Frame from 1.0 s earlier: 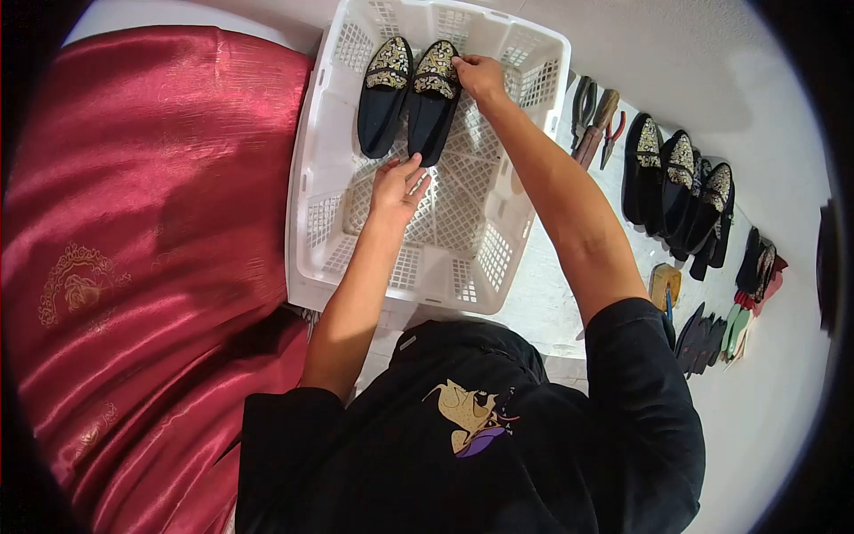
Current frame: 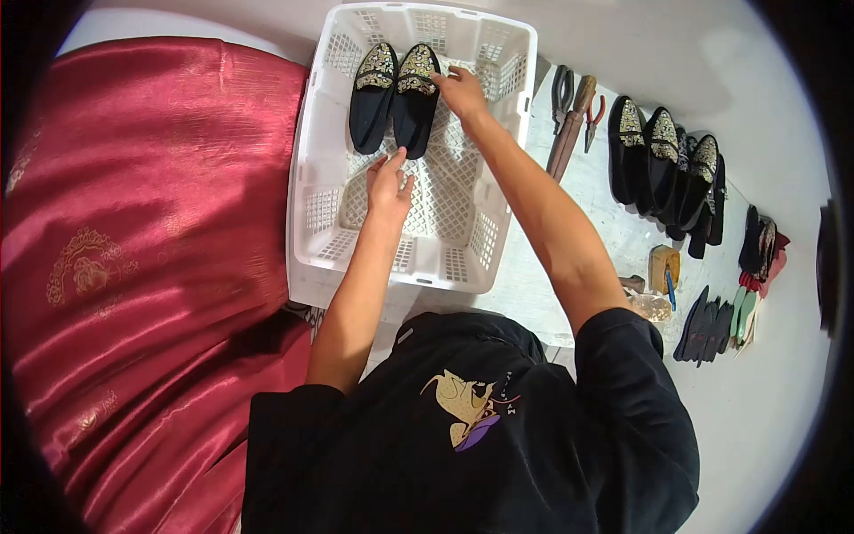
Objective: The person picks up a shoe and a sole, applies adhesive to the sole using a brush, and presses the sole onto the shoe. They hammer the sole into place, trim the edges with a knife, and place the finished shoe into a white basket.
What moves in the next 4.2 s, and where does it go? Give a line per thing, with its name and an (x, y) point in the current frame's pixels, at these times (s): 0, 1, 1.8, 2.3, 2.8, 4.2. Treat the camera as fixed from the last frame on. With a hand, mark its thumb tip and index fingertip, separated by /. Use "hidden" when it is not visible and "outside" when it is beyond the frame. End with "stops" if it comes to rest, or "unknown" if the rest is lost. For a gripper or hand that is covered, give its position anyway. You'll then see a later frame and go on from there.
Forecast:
black loafer with gold embroidery: (659, 158) (659, 158) (659, 158) (659, 158) (658, 161) (644, 298)
left hand: (403, 150)/(390, 155) (629, 326)/(625, 307) (639, 320)/(635, 307) (652, 262)/(644, 247) (648, 191)/(631, 174) (632, 318)/(627, 312)
right hand: (430, 75)/(449, 70) (638, 327)/(648, 308) (662, 335)/(666, 326) (672, 295)/(674, 285) (661, 222)/(671, 194) (653, 335)/(659, 326)

